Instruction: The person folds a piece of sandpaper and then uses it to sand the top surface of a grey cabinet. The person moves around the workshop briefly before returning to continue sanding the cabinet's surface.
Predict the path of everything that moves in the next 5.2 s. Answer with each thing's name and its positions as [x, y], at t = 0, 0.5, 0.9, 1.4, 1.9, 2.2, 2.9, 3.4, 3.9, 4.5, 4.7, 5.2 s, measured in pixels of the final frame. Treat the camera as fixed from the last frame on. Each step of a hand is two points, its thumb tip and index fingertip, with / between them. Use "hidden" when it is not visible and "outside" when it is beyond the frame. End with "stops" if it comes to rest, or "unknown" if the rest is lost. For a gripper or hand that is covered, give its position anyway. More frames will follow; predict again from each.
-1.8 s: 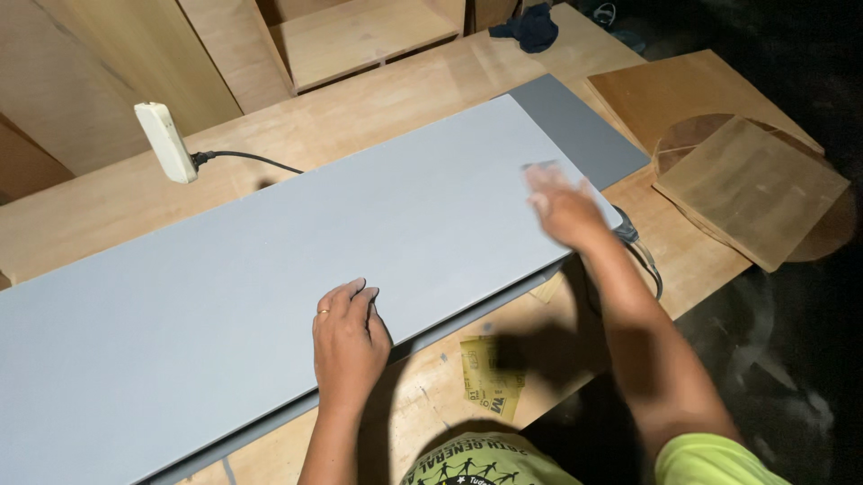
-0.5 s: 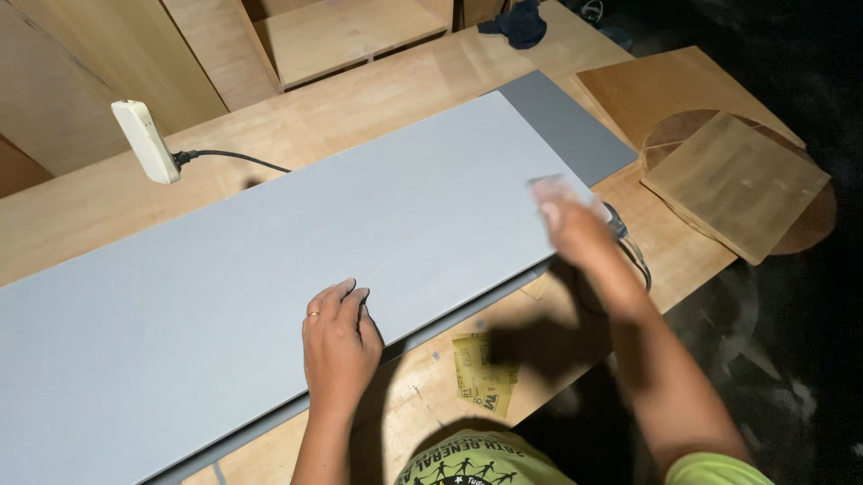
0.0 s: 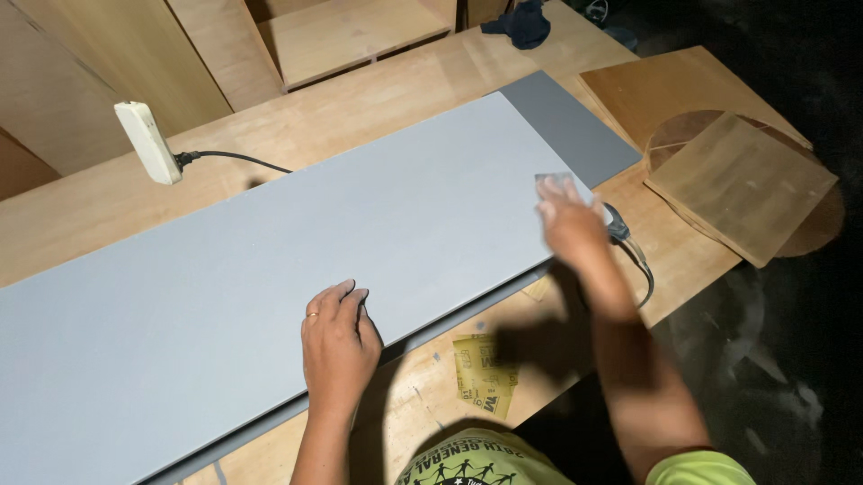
folded grey sandpaper piece: [554, 185] [492, 222] [483, 225] [451, 263] [539, 188] [430, 263] [441, 223] [424, 239] [465, 172] [431, 190] [455, 164] [499, 135]
right hand: [546, 200]/[539, 186] [498, 258]/[486, 232] [488, 270]/[481, 238] [499, 313]/[444, 276] [544, 205]/[540, 198] [479, 300]/[423, 276] [465, 265]/[430, 235] [453, 263]/[413, 252] [471, 182]/[462, 177] [458, 220]/[431, 199] [464, 179]/[449, 169] [501, 152]/[485, 141]

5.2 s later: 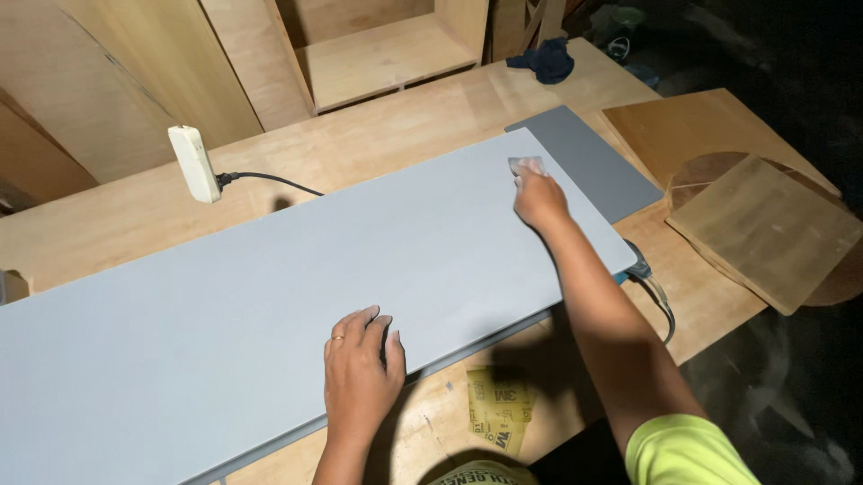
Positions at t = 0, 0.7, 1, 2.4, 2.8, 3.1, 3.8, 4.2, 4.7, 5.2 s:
folded grey sandpaper piece: [526, 167] [447, 195] [411, 225] [472, 145] [521, 134] [448, 163] [445, 183] [439, 195] [407, 240] [449, 206]
right hand: [527, 184]/[511, 172] [455, 206]/[445, 192] [440, 250]/[396, 236] [479, 172]/[462, 155] [530, 160]/[506, 134] [490, 192]/[448, 168] [479, 210]/[436, 186] [476, 229]/[435, 202] [451, 267]/[393, 253] [481, 225]/[449, 211]

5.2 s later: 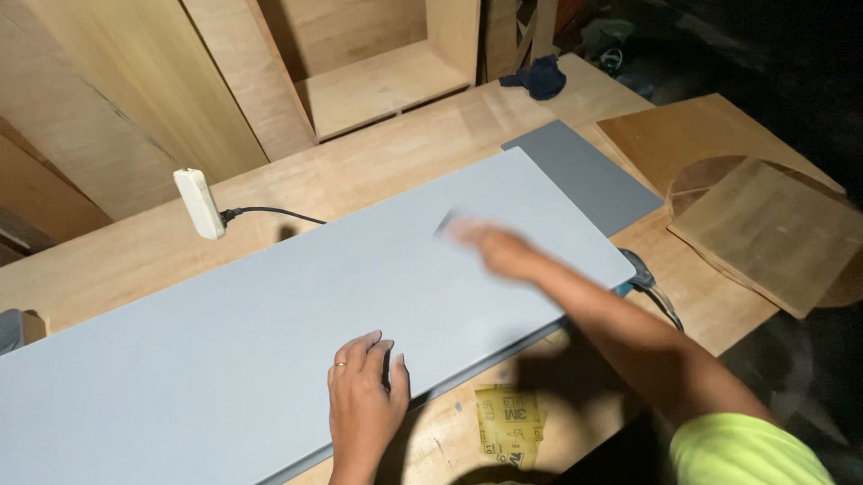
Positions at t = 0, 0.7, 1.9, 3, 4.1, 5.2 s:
folded grey sandpaper piece: [449, 225] [431, 263] [460, 281] [513, 250] [424, 301] [499, 264]
left hand: [397, 361]/[391, 347] [394, 361]/[386, 345] [437, 394]/[410, 340] [417, 421]/[396, 357] [423, 353]/[371, 338] [423, 391]/[389, 358]
right hand: [482, 242]/[450, 230] [475, 284]/[426, 277] [498, 324]/[454, 294] [542, 288]/[507, 264] [446, 339]/[419, 319] [531, 292]/[515, 281]

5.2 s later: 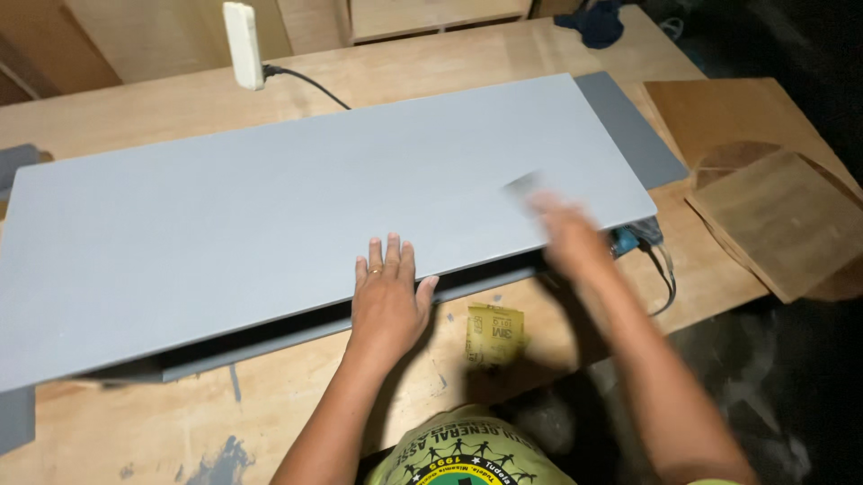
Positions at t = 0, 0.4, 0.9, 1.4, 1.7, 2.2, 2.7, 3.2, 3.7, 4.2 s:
folded grey sandpaper piece: [525, 187] [458, 234] [469, 225] [434, 225] [537, 175] [498, 181] [459, 193] [481, 191] [505, 208] [540, 157]
left hand: [436, 279]/[406, 248] [442, 284]/[414, 248] [430, 306]/[408, 261] [430, 260]/[429, 243] [434, 249]/[433, 228] [435, 241]/[430, 223] [457, 227]/[448, 205] [461, 225]/[436, 201] [483, 287]/[449, 260] [515, 261]/[508, 238]
right hand: [550, 220]/[536, 208] [474, 273]/[453, 251] [486, 260]/[464, 239] [451, 259]/[432, 241] [545, 213]/[539, 204] [518, 231]/[501, 199] [482, 232]/[453, 205] [485, 226]/[468, 206] [526, 240]/[503, 225] [568, 187]/[535, 173]

